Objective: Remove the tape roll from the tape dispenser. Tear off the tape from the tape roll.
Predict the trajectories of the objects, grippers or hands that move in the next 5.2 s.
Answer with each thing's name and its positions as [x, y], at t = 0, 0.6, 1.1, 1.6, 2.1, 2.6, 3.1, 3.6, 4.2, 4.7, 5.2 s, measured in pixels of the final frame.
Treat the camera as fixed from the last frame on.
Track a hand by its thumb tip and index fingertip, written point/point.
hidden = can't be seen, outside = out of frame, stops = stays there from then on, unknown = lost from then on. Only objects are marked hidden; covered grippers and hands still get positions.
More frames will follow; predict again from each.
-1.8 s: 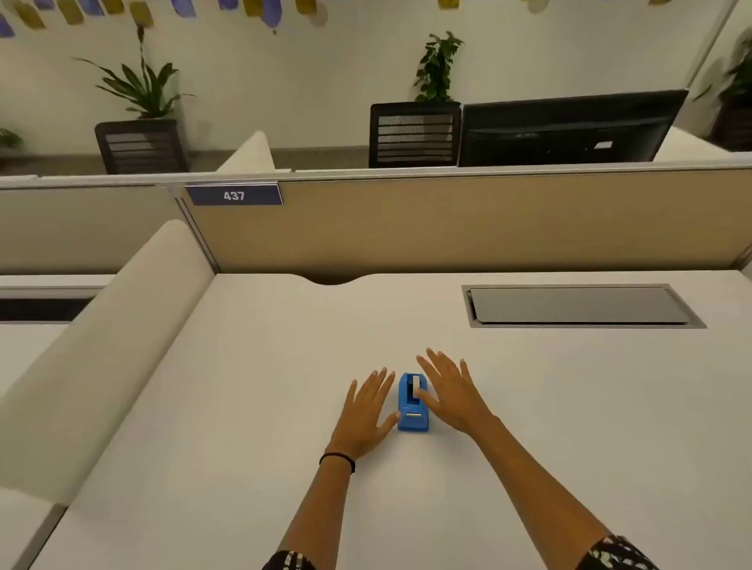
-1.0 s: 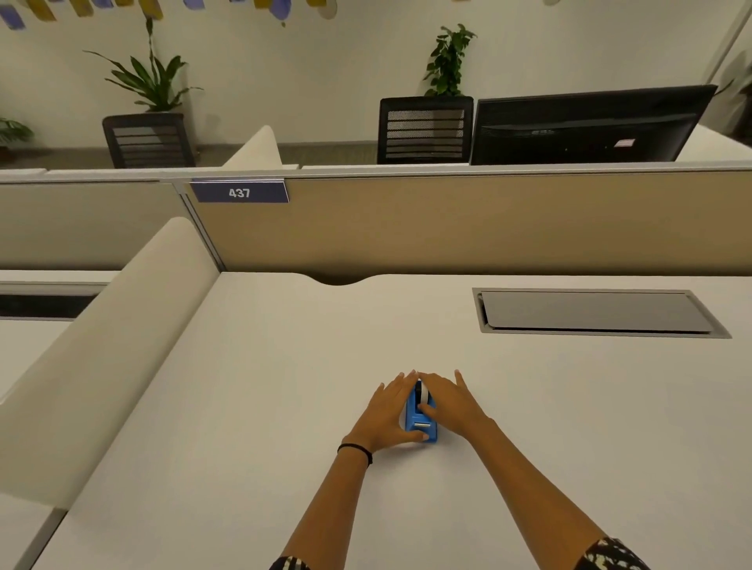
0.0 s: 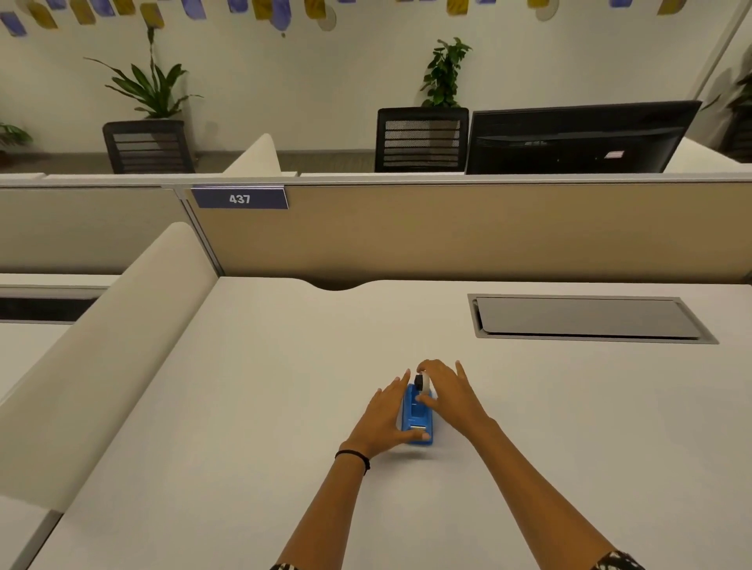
small white tape roll: [424, 383] [448, 400] [455, 443] [455, 495] [449, 514] [450, 517] [450, 513] [459, 516] [457, 513] [460, 512] [461, 508]
black tape spool hub: [418, 382] [444, 399] [454, 441] [453, 491] [450, 510] [449, 512] [451, 508] [458, 511] [457, 508] stops
left hand: [431, 430]/[407, 372] [437, 393]/[445, 383] [451, 431]/[449, 424] [448, 482]/[450, 471] [443, 498]/[444, 489] [444, 500]/[447, 494] [443, 496]/[444, 485] [453, 503]/[451, 491] [448, 500]/[444, 485] [454, 500]/[450, 485] [454, 493]/[454, 478]
right hand: [414, 390]/[419, 366] [436, 407]/[438, 378] [449, 449]/[455, 418] [457, 487]/[457, 468] [453, 504]/[457, 484] [454, 508]/[459, 489] [453, 508]/[460, 489] [461, 503]/[460, 485] [458, 503]/[461, 484] [462, 503]/[465, 486] [462, 488]/[463, 481]

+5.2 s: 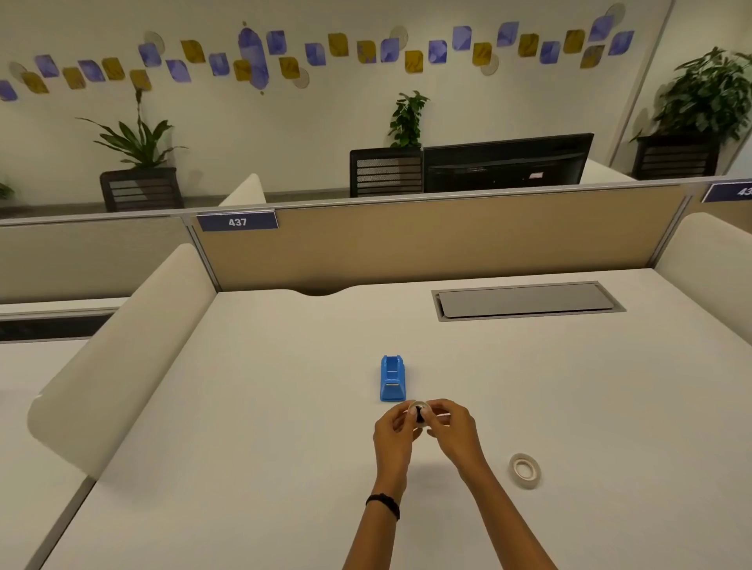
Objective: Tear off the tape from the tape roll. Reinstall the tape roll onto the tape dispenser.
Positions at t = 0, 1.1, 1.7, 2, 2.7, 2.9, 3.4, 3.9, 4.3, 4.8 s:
small white tape roll: [421, 414] [414, 407] [408, 423] [417, 424] [420, 428] [435, 422] [484, 362] [495, 359] stops
black tape spool hub: [419, 415] [414, 407] [408, 423] [416, 424] [406, 427] [408, 428] [400, 426] [408, 428] [422, 430] [425, 433]
larger translucent tape roll: [524, 470] [524, 470] [524, 470] [524, 470] [524, 470] [524, 470] [524, 470] [524, 470] [524, 470] [500, 490]
left hand: [416, 407]/[417, 402] [408, 400]/[409, 396] [404, 419]/[403, 422] [408, 415]/[415, 417] [409, 426]/[408, 424] [407, 423]/[406, 423] [397, 420]/[397, 418] [402, 422]/[406, 419] [416, 423]/[419, 421] [434, 438]/[430, 426]
right hand: [422, 406]/[425, 406] [417, 399]/[420, 396] [403, 428]/[403, 414] [418, 417]/[420, 414] [420, 422]/[421, 422] [436, 418]/[437, 420] [491, 369]/[492, 369] [515, 421]/[499, 418] [517, 492]/[504, 461] [486, 494]/[485, 477]

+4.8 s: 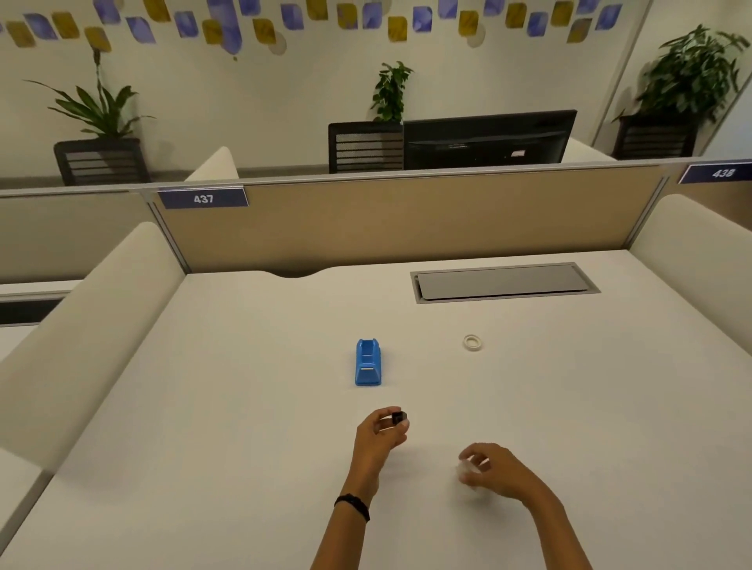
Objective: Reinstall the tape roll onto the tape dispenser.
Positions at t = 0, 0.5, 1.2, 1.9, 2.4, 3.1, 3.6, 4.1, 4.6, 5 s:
black tape spool hub: [397, 417] [398, 405] [395, 385] [391, 390] [378, 391] [370, 393] [366, 341] [363, 346] stops
larger translucent tape roll: [471, 471] [422, 398] [403, 386] [397, 392] [385, 391] [374, 392] [371, 341] [367, 344] stops
left hand: [406, 423]/[403, 411] [401, 401]/[400, 397] [396, 390]/[392, 380] [394, 390]/[392, 381] [380, 390]/[380, 382] [364, 392]/[359, 381] [361, 375]/[347, 350] [373, 372]/[366, 340] stops
right hand: [457, 476]/[457, 459] [413, 385]/[414, 380] [399, 382]/[396, 367] [389, 382]/[390, 374] [382, 379]/[382, 376] [366, 403]/[370, 378] [363, 349]/[369, 333] [362, 352]/[368, 340] stops

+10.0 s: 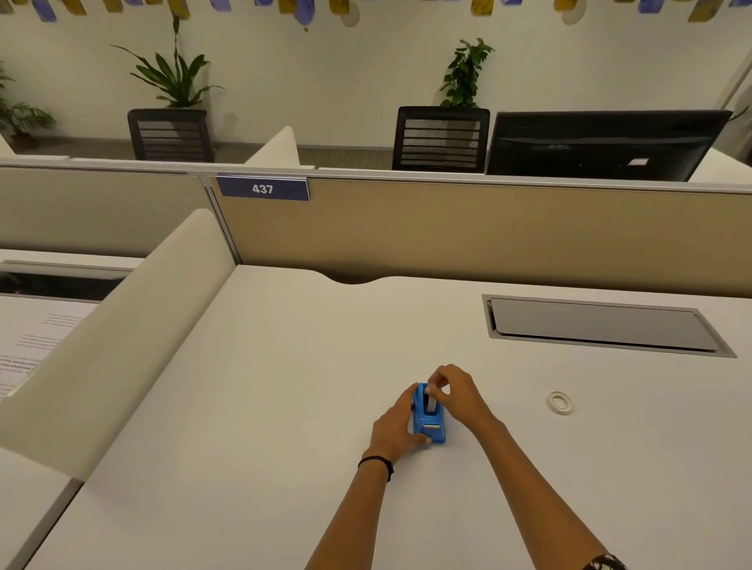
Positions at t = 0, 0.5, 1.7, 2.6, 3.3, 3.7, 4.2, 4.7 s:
black tape spool hub: [427, 401] [427, 401] [427, 401] [425, 396] [427, 397] [423, 376] [428, 391] [433, 383]
larger translucent tape roll: [432, 400] [432, 400] [433, 398] [431, 394] [433, 395] [428, 376] [432, 391] [427, 381]
left hand: [435, 436]/[414, 385] [435, 436]/[414, 386] [435, 432]/[414, 387] [432, 438]/[414, 383] [433, 439]/[415, 382] [429, 437]/[419, 383] [423, 384]/[421, 369] [429, 392]/[427, 384]
right hand: [430, 386]/[432, 384] [428, 386]/[434, 386] [437, 385]/[434, 375] [430, 404]/[429, 385] [430, 402]/[430, 380] [420, 390]/[422, 368] [431, 408]/[424, 373] [440, 386]/[437, 372]

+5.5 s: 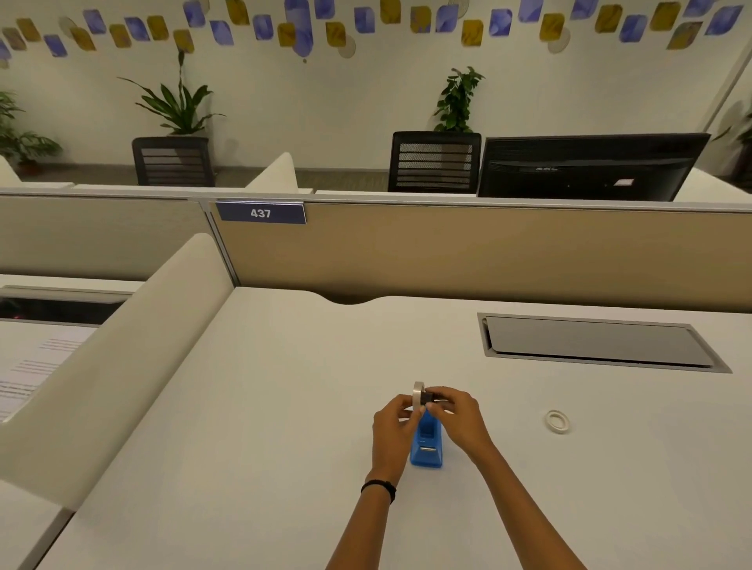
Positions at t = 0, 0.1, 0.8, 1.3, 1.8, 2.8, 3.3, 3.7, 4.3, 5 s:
black tape spool hub: [427, 397] [426, 396] [430, 399] [427, 405] [425, 414] [421, 417] stops
larger translucent tape roll: [418, 397] [417, 396] [424, 400] [432, 405] [431, 413] [426, 415] stops
left hand: [424, 404]/[423, 399] [424, 404]/[422, 397] [432, 407]/[422, 388] [422, 411]/[436, 396] [423, 413]/[435, 404] [440, 456]/[421, 398] stops
right hand: [428, 402]/[427, 389] [428, 401]/[428, 390] [433, 403]/[434, 386] [421, 414]/[429, 390] [417, 418]/[422, 407] [419, 422]/[428, 403] [423, 418]/[426, 406] [424, 408]/[428, 407] [430, 396]/[430, 402] [424, 396]/[428, 393]

